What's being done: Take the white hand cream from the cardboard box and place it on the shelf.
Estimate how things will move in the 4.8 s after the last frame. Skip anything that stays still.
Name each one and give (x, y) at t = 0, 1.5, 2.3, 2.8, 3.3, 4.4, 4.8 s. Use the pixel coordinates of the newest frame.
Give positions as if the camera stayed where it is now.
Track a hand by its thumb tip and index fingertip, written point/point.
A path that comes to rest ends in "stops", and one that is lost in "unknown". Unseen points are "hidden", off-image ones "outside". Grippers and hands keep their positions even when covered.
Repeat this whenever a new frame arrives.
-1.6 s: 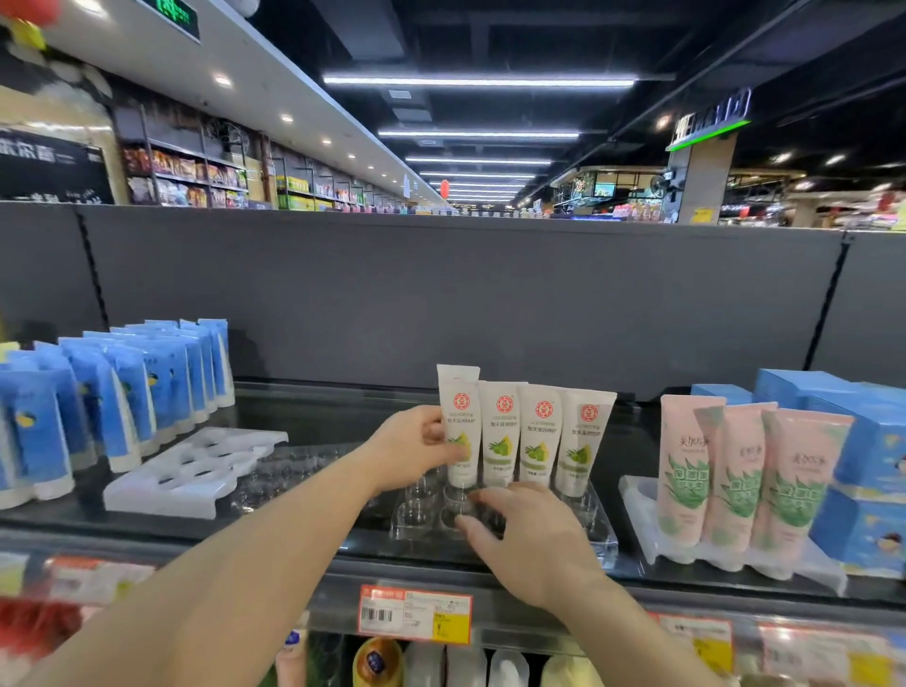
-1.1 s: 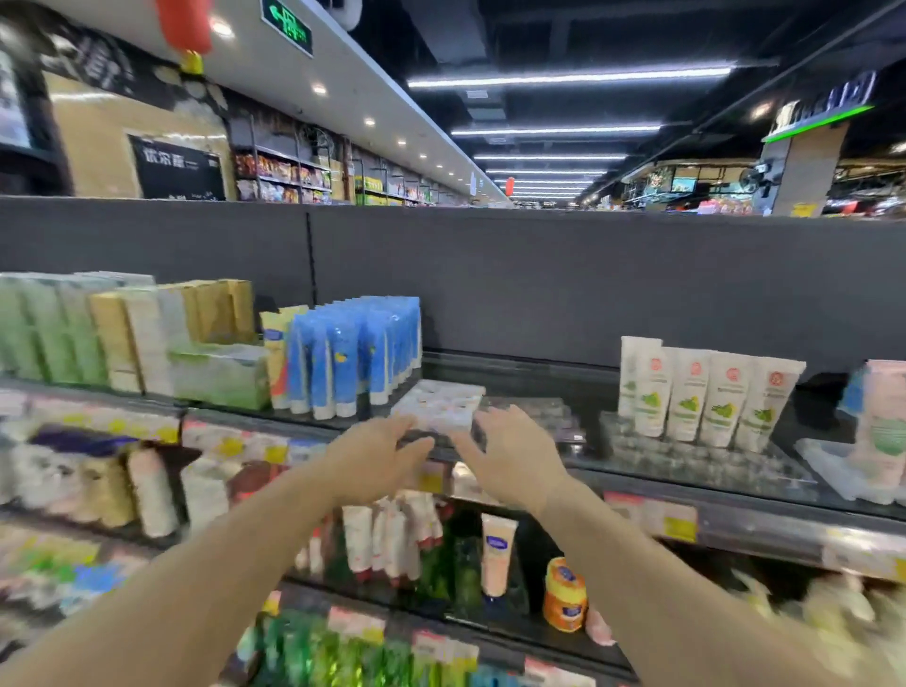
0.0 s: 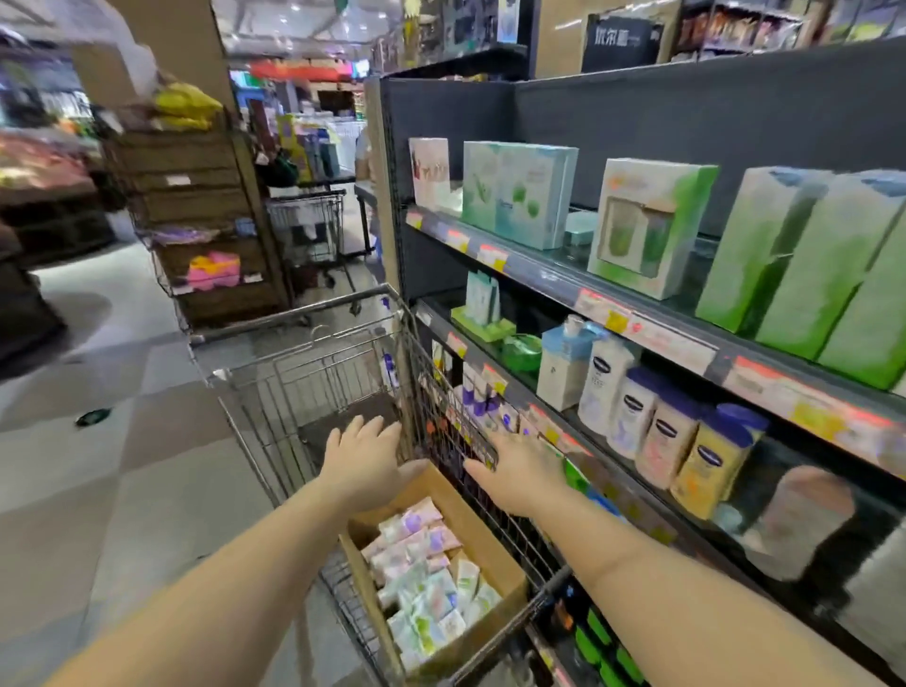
white hand cream tube: hidden hidden (431, 631) (430, 620) (494, 488) hidden hidden
white hand cream tube: hidden (436, 608) (478, 564) (478, 562) (520, 514) hidden hidden
left hand: (428, 453)/(397, 414) (441, 609)/(422, 615) (425, 628)/(426, 620) (421, 631)/(422, 629) (489, 506)/(498, 506) unknown
right hand: (464, 457)/(493, 435) (454, 597)/(466, 592) (454, 575)/(467, 578) (458, 575)/(469, 576) (500, 519)/(519, 528) unknown

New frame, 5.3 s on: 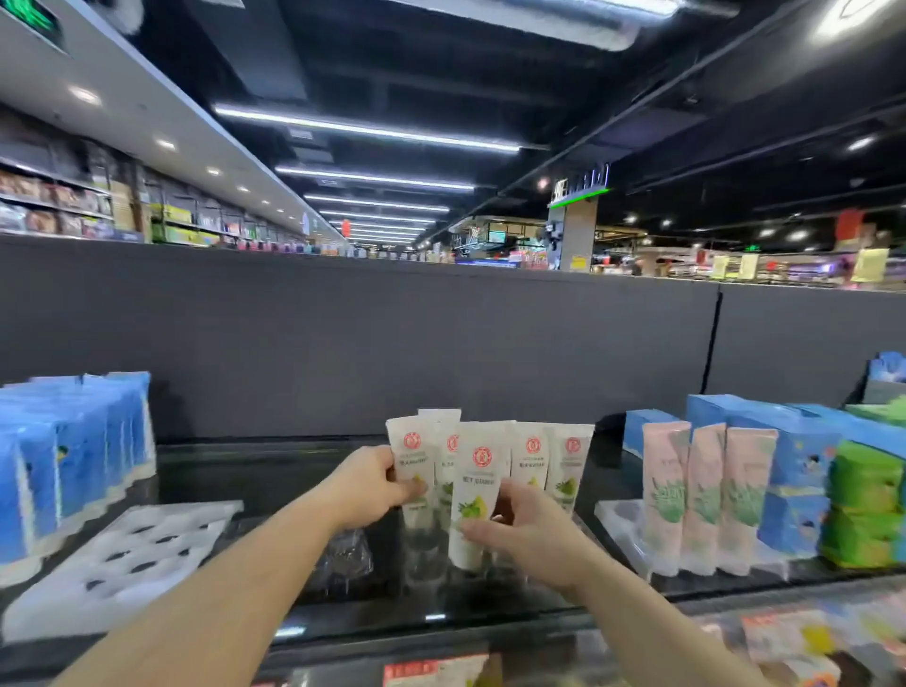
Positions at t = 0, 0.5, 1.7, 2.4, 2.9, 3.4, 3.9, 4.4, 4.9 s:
white hand cream tube: (477, 493) (490, 488) (456, 474) (576, 480) (582, 487) (588, 479) hidden hidden hidden
left hand: (424, 484)/(429, 471) (420, 491)/(425, 478) (441, 484)/(437, 474) (581, 492)/(575, 489) (584, 502)/(569, 484) (527, 487)/(515, 481) outside unknown
right hand: (457, 518)/(455, 495) (465, 516)/(468, 487) (437, 504)/(435, 477) (582, 556)/(590, 577) (583, 573)/(602, 595) (553, 525)/(545, 526) outside unknown

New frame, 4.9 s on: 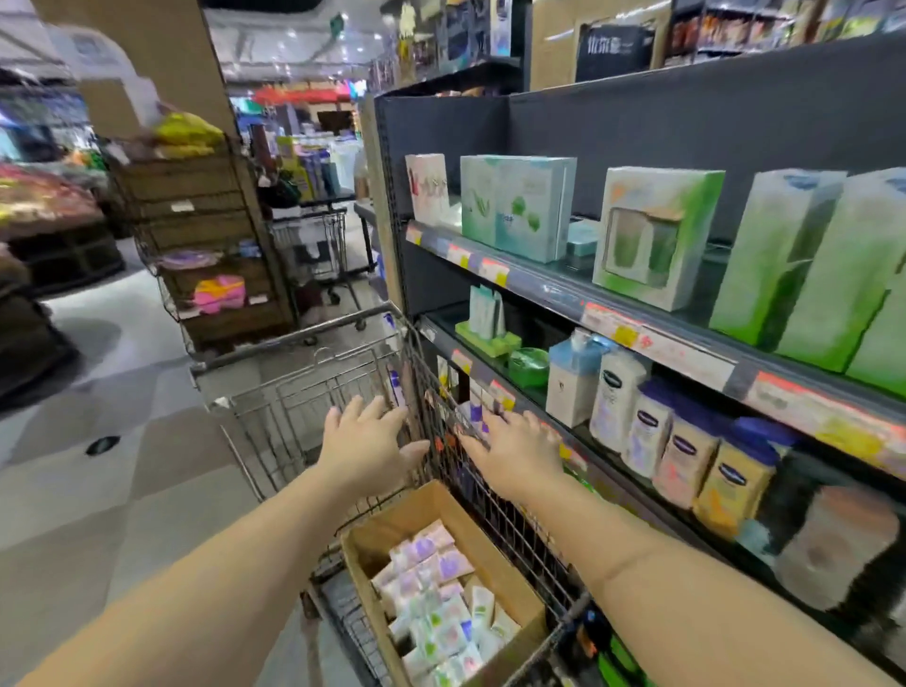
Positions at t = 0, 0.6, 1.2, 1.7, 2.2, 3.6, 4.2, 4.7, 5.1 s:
white hand cream tube: hidden (481, 611) (481, 611) (481, 611) (479, 616) (784, 574) hidden hidden hidden
white hand cream tube: hidden (476, 562) (497, 610) (488, 571) (502, 575) (887, 677) hidden hidden hidden
left hand: (430, 433)/(406, 397) (459, 493)/(456, 479) (500, 630)/(492, 628) (484, 596)/(476, 601) (480, 605)/(468, 607) (751, 618)/(783, 608) unknown
right hand: (463, 433)/(485, 413) (494, 493)/(515, 495) (514, 592)/(527, 583) (469, 585)/(503, 588) (479, 601)/(500, 594) (806, 669)/(873, 685) unknown

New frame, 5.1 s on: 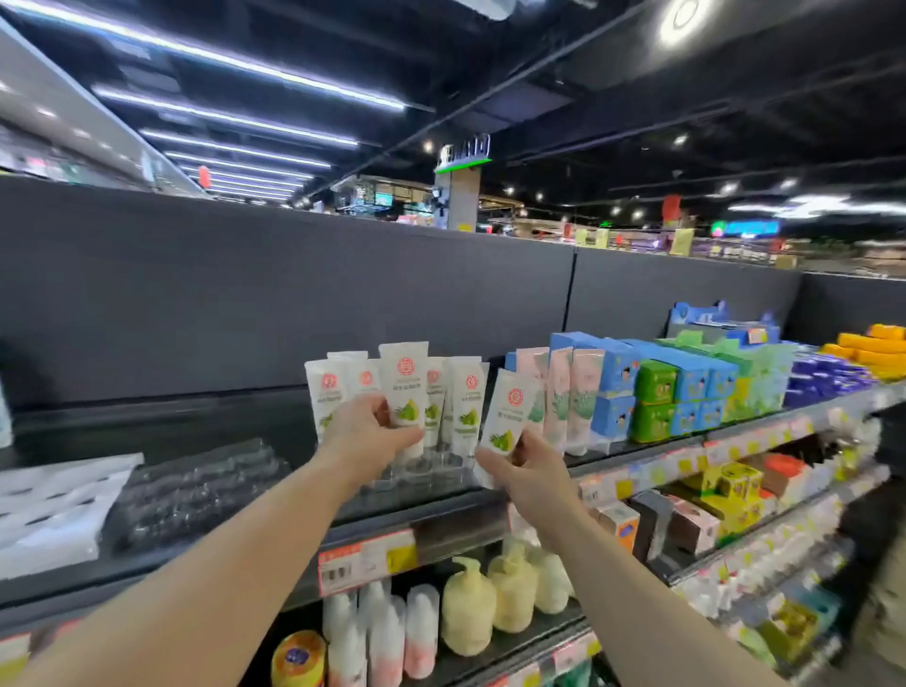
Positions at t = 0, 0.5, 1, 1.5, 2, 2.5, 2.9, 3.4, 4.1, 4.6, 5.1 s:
white hand cream tube: (405, 397) (435, 403) (430, 407) (443, 403) stops
white hand cream tube: (505, 425) (492, 423) (490, 422) (438, 411) (389, 400) (394, 408) (403, 407) (404, 415) (413, 412) stops
left hand: (421, 430)/(414, 421) (448, 429)/(445, 415) (443, 436)/(431, 418) (447, 431)/(451, 431) (396, 411)/(394, 404) (403, 417)/(398, 409) (411, 412)/(403, 408) (411, 426)/(407, 410) (430, 381)/(397, 347) (434, 372)/(427, 358) (412, 393)/(381, 359)
right hand: (478, 447)/(483, 429) (472, 444)/(474, 427) (474, 444)/(484, 435) (422, 452)/(427, 428) (430, 456)/(421, 452) (431, 455)/(423, 453) (429, 457)/(423, 455) (431, 458)/(423, 459) (460, 379)/(461, 344) (452, 377)/(461, 360) (427, 433)/(425, 419)

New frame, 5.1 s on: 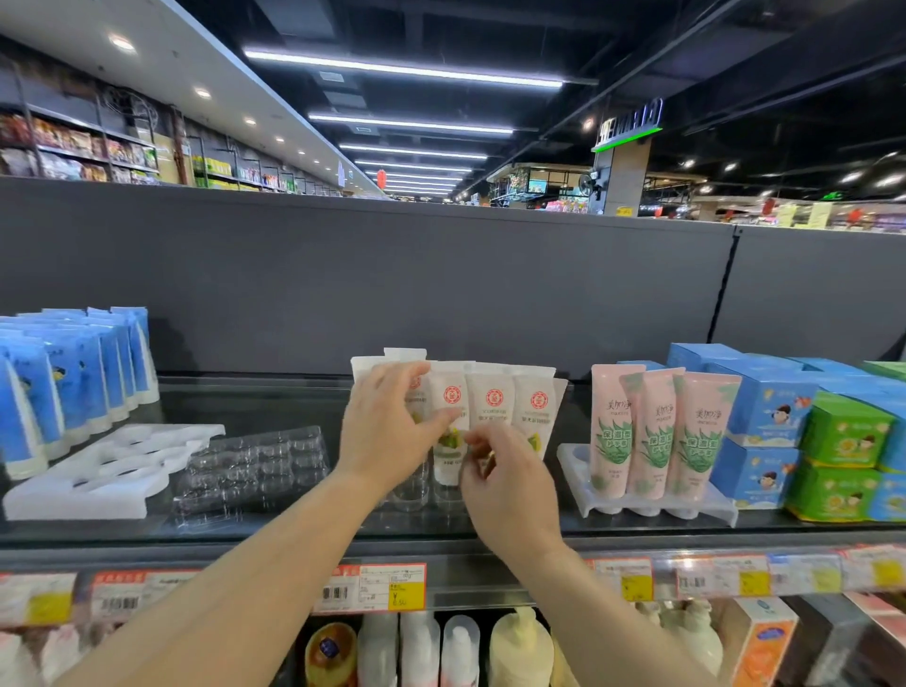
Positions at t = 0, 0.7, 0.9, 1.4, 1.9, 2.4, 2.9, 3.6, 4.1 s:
left hand: (454, 406)/(427, 362) outside outside unknown
right hand: (462, 456)/(461, 440) (14, 518)/(33, 534) outside unknown

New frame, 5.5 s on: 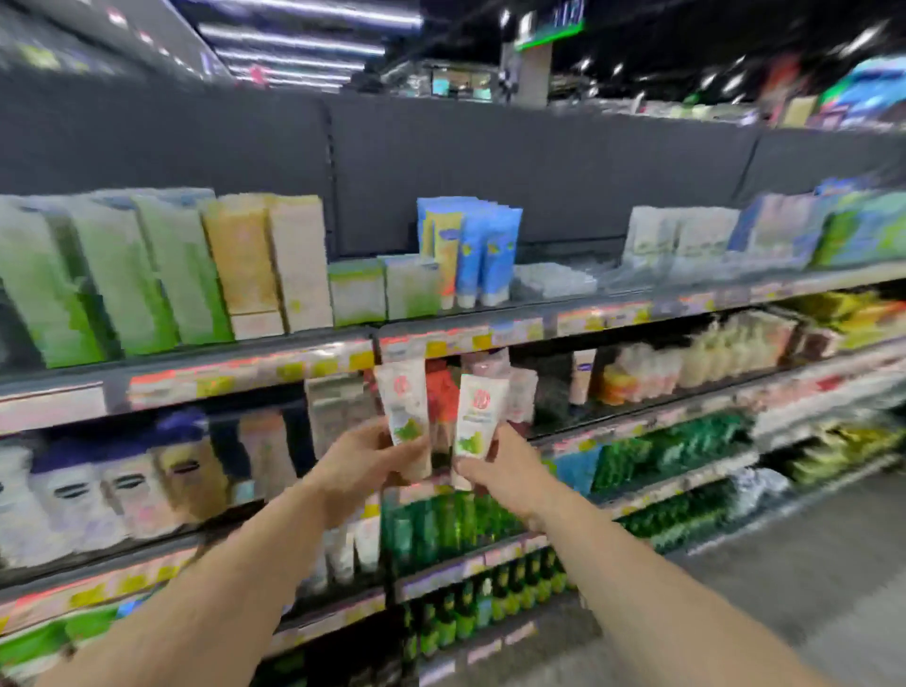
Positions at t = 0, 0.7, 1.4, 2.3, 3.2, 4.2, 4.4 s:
white hand cream tube: (405, 416) (730, 240) (702, 224) (702, 228) (734, 216) stops
white hand cream tube: (477, 428) (825, 299) (740, 229) (742, 231) (701, 224) (673, 235) (675, 234)
left hand: (426, 441)/(429, 437) (721, 263)/(721, 252) (684, 245)/(682, 238) (681, 246)/(671, 239) (686, 238)/(686, 230) (665, 251)/(660, 244) (666, 254)/(664, 244)
right hand: (454, 465)/(466, 444) (799, 324)/(798, 309) (721, 251)/(717, 242) (722, 252)/(717, 233) (693, 252)/(689, 238) (695, 264)/(681, 265) (694, 265)/(680, 265)

